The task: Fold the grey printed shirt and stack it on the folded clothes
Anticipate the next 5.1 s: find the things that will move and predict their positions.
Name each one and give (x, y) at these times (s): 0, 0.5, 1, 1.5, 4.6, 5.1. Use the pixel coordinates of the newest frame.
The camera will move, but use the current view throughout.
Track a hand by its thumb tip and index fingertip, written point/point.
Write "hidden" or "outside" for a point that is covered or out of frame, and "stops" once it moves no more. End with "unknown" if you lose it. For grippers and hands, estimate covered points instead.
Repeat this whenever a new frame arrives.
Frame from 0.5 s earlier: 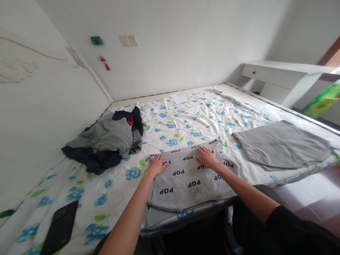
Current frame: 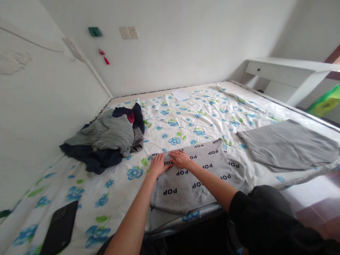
left hand: (171, 164)/(165, 154) (172, 164)/(165, 153) (171, 165)/(164, 155) (170, 161)/(166, 153) (159, 189)/(153, 181) (160, 213)/(150, 207)
right hand: (171, 160)/(169, 154) (213, 146)/(211, 143) (216, 139)/(217, 138) (212, 140)/(209, 140) (231, 164)/(235, 161) (244, 186)/(249, 181)

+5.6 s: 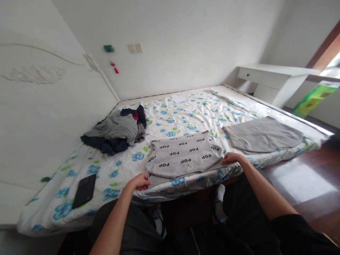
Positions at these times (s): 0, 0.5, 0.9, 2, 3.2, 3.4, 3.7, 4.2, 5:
left hand: (152, 185)/(148, 181) (150, 184)/(147, 179) (153, 185)/(147, 183) (154, 155)/(152, 154) (154, 174)/(150, 174) (161, 185)/(158, 183) (159, 186)/(159, 184) (159, 186)/(159, 184) (166, 179)/(166, 177)
right hand: (221, 166)/(226, 164) (225, 161)/(223, 157) (223, 163)/(224, 161) (210, 140)/(213, 138) (221, 164)/(227, 161) unknown

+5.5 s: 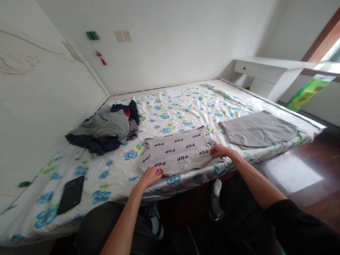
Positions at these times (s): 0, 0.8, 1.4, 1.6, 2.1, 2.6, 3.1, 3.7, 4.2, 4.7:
left hand: (161, 175)/(163, 175) (166, 180)/(166, 177) (163, 182)/(163, 178) (163, 182)/(163, 178) (163, 182)/(163, 178) (162, 182)/(163, 179) (163, 182)/(163, 179) (165, 179)/(163, 179) (162, 150)/(160, 144) (154, 151)/(147, 146)
right hand: (215, 158)/(212, 156) (210, 159)/(211, 158) (221, 164)/(226, 160) (223, 164)/(228, 159) (216, 157)/(220, 154) (215, 154)/(218, 153) (214, 152)/(218, 150) (198, 149)/(198, 142) (198, 149)/(199, 141) (175, 145)/(179, 137)

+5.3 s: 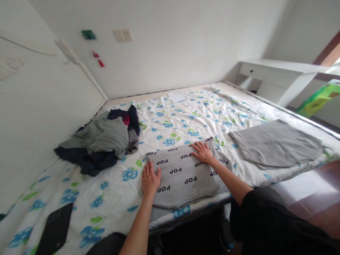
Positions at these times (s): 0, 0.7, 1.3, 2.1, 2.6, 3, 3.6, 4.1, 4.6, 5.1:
left hand: (158, 168)/(150, 162) (158, 168)/(150, 161) (158, 168)/(150, 161) (185, 181)/(185, 170) (157, 188)/(155, 177) (150, 189)/(144, 180) (150, 187)/(144, 179) (150, 189)/(145, 177) (172, 186)/(171, 175) (148, 199)/(141, 190)
right hand: (192, 152)/(193, 144) (174, 154)/(176, 146) (210, 148)/(210, 141) (194, 173)/(192, 163) (215, 163)/(215, 154) (221, 162)/(221, 155) (220, 162)/(221, 155) (210, 163)/(215, 154) (194, 177)/(193, 165) (224, 167)/(226, 157)

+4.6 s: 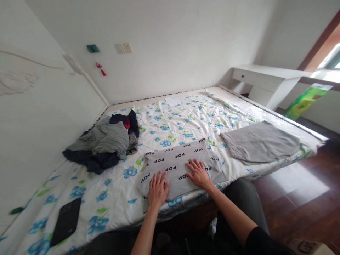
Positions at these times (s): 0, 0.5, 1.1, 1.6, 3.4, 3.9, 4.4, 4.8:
grey POP printed shirt: (180, 169) (181, 169) (181, 170) (182, 169) (185, 174) (267, 124) (258, 140) (258, 140)
left hand: (168, 182)/(167, 172) (146, 192)/(141, 186) (147, 207)/(143, 202) (156, 202)/(161, 195) unknown
right hand: (187, 173)/(186, 163) (214, 164)/(216, 156) (223, 178)/(221, 175) (213, 185)/(205, 180) (245, 156)/(240, 160) (338, 108)/(329, 121) (262, 154)/(259, 155) (195, 166)/(192, 165)

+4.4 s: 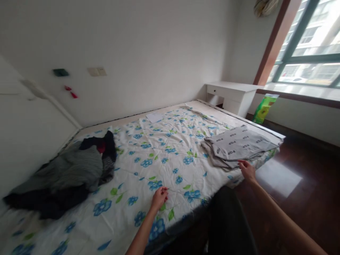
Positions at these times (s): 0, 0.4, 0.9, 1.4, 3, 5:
grey cable-knit sweater: (73, 169) (73, 169) (73, 169) (70, 170) (159, 203) (167, 207)
left hand: (171, 189)/(168, 189) (129, 226)/(130, 227) (88, 199)/(90, 194) (83, 174)/(77, 174) (142, 214)/(145, 206) (140, 243)/(140, 234)
right hand: (239, 161)/(237, 162) (180, 184)/(177, 184) (176, 187)/(174, 187) (175, 186)/(173, 187) unknown

